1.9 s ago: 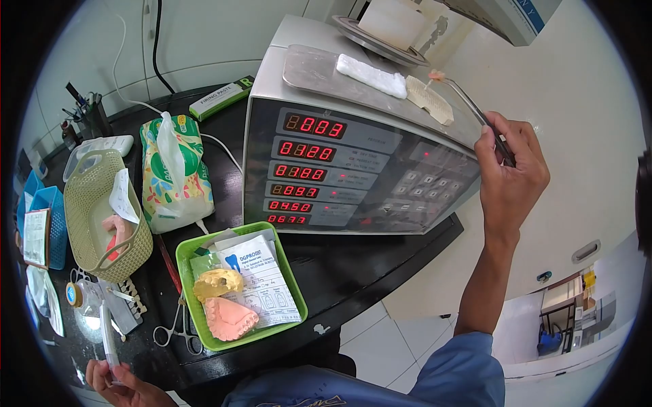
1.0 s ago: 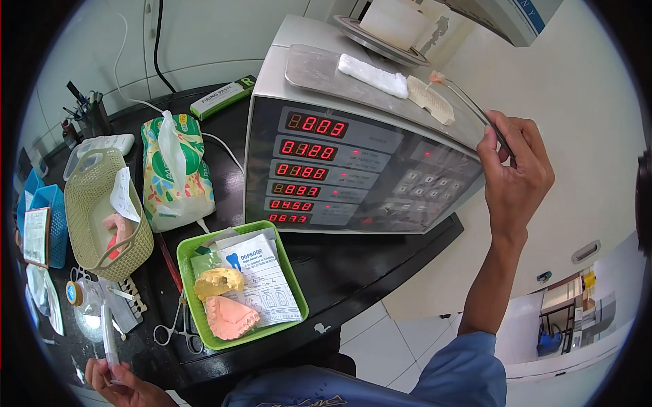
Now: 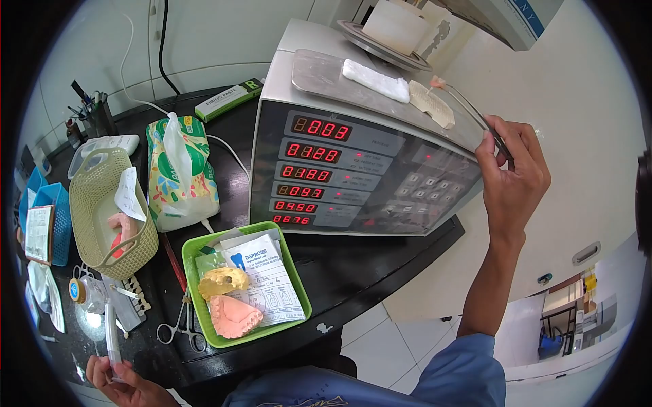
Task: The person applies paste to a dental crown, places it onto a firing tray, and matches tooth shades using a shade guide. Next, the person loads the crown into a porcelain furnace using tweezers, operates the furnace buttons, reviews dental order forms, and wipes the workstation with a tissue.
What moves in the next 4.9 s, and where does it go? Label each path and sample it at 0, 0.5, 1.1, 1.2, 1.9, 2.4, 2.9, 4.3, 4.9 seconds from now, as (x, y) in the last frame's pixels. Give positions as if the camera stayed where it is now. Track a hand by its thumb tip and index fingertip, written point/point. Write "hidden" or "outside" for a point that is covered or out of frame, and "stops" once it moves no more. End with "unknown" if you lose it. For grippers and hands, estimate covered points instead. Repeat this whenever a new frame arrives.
metal tweezers: (483, 122) (482, 122) (517, 147) (528, 168) (338, 268) (326, 273) (313, 281) stops
white paste syringe: (113, 339) (113, 339) (112, 339) (111, 341) (106, 366) (99, 349) (93, 338) stops
left hand: (109, 368)/(103, 360) (111, 369)/(102, 360) (109, 371)/(106, 363) (109, 373)/(105, 364) (111, 381)/(101, 381) (103, 374)/(96, 373) (93, 359)/(88, 358) unknown
right hand: (488, 138)/(490, 118) (488, 138)/(490, 118) (517, 160)/(520, 144) (528, 194)/(531, 177) (361, 270)/(357, 256) (349, 272)/(343, 257) (350, 263)/(344, 250) (145, 197)/(132, 165) (233, 289)/(234, 270)

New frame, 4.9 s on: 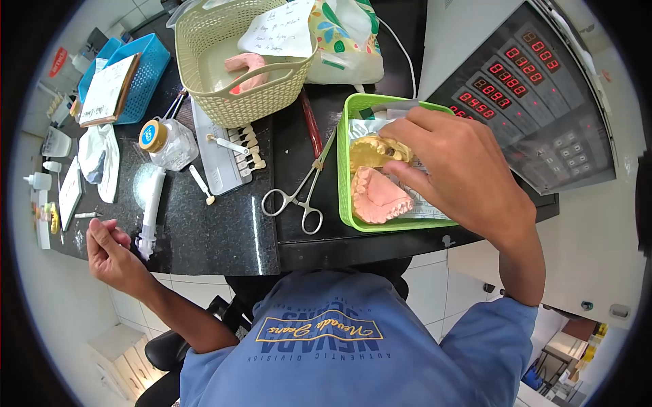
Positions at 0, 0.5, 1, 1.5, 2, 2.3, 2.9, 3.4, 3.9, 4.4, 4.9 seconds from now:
order form with blue tooth logo: (426, 203) (426, 203) (426, 203) (426, 203) (420, 169) (413, 164) (427, 160) stops
brown notepad with handwritten paper: (108, 91) (108, 91) (108, 91) (108, 91) (108, 91) (108, 91) (108, 91) (108, 91) (70, 99) (70, 193) (74, 193)
left hand: (93, 220)/(113, 224) (94, 219)/(114, 223) (93, 221)/(113, 225) (94, 223)/(113, 225) (88, 239)/(112, 237) (90, 302)/(117, 277) (37, 276)/(47, 261) unknown
right hand: (398, 166)/(409, 144) (418, 145)/(422, 122) (471, 160)/(479, 144) (473, 151)/(479, 143) (444, 165)/(445, 157) (438, 172)/(425, 150) (463, 167)/(482, 172) (81, 123)/(70, 88) (66, 137)/(52, 99) (61, 211)/(53, 196) (46, 199)/(43, 186)

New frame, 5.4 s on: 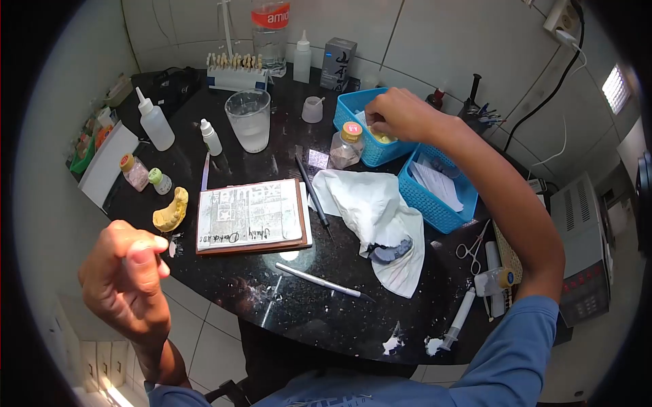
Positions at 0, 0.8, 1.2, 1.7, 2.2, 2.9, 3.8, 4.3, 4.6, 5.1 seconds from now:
small white order slip: (367, 120) (378, 116) (377, 100) (384, 92) (380, 92) (391, 116) (387, 117) (387, 117) (387, 117) (390, 112)
small ivory dental crown: hidden hidden hidden hidden hidden hidden outside (347, 362) hidden hidden
left hand: (139, 237)/(151, 249) (370, 102)/(374, 99) (368, 82)/(369, 80) (370, 74)/(370, 71) (379, 65)/(383, 63) (409, 93)/(410, 97) outside/(421, 390) (340, 368)/(360, 347) (289, 364)/(305, 355) (211, 299)/(203, 294)
right hand: (378, 127)/(376, 123) (396, 121)/(392, 119) (408, 115)/(406, 115) (431, 110)/(427, 110) (435, 105)/(434, 106) (471, 127)/(466, 125) outside (383, 348)/(381, 336) (412, 97)/(411, 91) (389, 104)/(388, 91)

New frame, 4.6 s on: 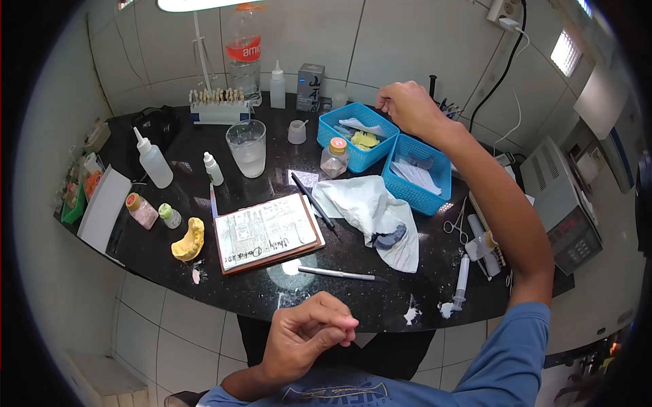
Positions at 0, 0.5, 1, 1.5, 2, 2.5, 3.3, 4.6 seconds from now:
small white order slip: (362, 126) (364, 124) (376, 109) (377, 114) (376, 117) stops
left hand: (341, 335)/(353, 322) (259, 302)/(251, 298) (234, 273)/(226, 269) (232, 272)/(222, 272) (236, 273)/(228, 271) (237, 273)/(234, 270) (272, 305)/(266, 283) (486, 267)/(491, 262)
right hand: (382, 108)/(380, 103) (362, 117)/(359, 105) (381, 92)/(383, 88) (381, 97)/(382, 92) (379, 102)/(380, 94) (434, 75)/(435, 73) (523, 261)/(521, 258) (499, 250)/(498, 242)

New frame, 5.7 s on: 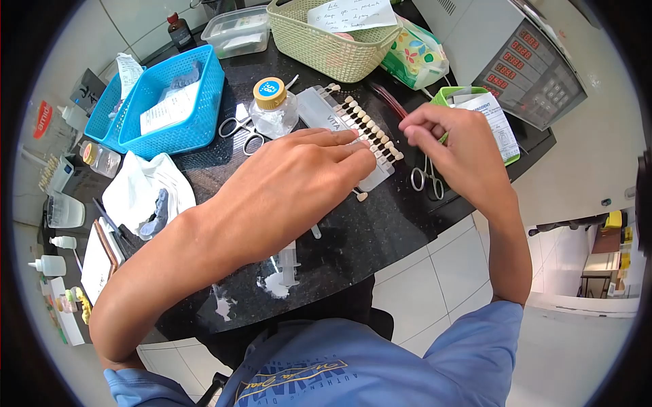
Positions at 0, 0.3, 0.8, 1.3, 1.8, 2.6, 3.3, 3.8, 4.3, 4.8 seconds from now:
tooth shade guide holder: (348, 132) (347, 133) (348, 134) (349, 135) (348, 132) (351, 134) (354, 135) (335, 146) stops
tooth shade tab: (391, 158) (391, 158) (391, 158) (391, 158) (391, 158) (395, 150) (399, 144) (499, 179) (298, 379) (257, 355)
left hand: (347, 182)/(351, 167) (343, 184)/(352, 164) (340, 183)/(354, 164) (342, 183)/(353, 167) (350, 179)/(351, 169) (358, 174)/(354, 172) (360, 175)/(357, 175) (362, 295)/(365, 290) (265, 365)/(274, 356) (245, 351)/(252, 338)
right hand: (414, 125)/(414, 127) (404, 139)/(404, 139) (410, 156)/(410, 152) (407, 155)/(411, 153) (412, 144)/(411, 141) (406, 146)/(407, 145) (407, 128)/(404, 128) (464, 135)/(456, 114) (307, 354)/(307, 347) (272, 343)/(273, 338)

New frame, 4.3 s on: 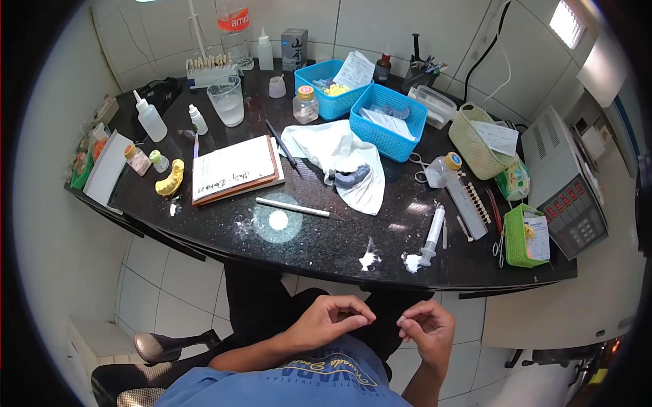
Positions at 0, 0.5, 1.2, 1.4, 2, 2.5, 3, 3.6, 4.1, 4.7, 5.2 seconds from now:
tooth shade tab: (403, 328) (360, 310) (358, 315) (363, 315) (361, 309) (371, 319) (449, 314) (502, 223) (493, 221) stops
small ivory dental crown: hidden (345, 307) (347, 316) (349, 319) (346, 316) (352, 313) (404, 324) hidden hidden hidden hidden
left hand: (365, 319)/(373, 315) (337, 308)/(346, 302) (346, 321)/(349, 311) (349, 323)/(351, 314) (346, 320)/(347, 310) (351, 314)/(354, 309) (402, 325)/(407, 320) (478, 234)/(481, 232) (473, 224)/(474, 223) stops
right hand: (403, 319)/(407, 313) (366, 310)/(367, 307) (363, 315)/(361, 308) (362, 316)/(369, 301) (358, 311)/(368, 298) (368, 321)/(370, 314) (440, 315)/(442, 303) (506, 217)/(506, 215) (498, 216)/(497, 214) stops

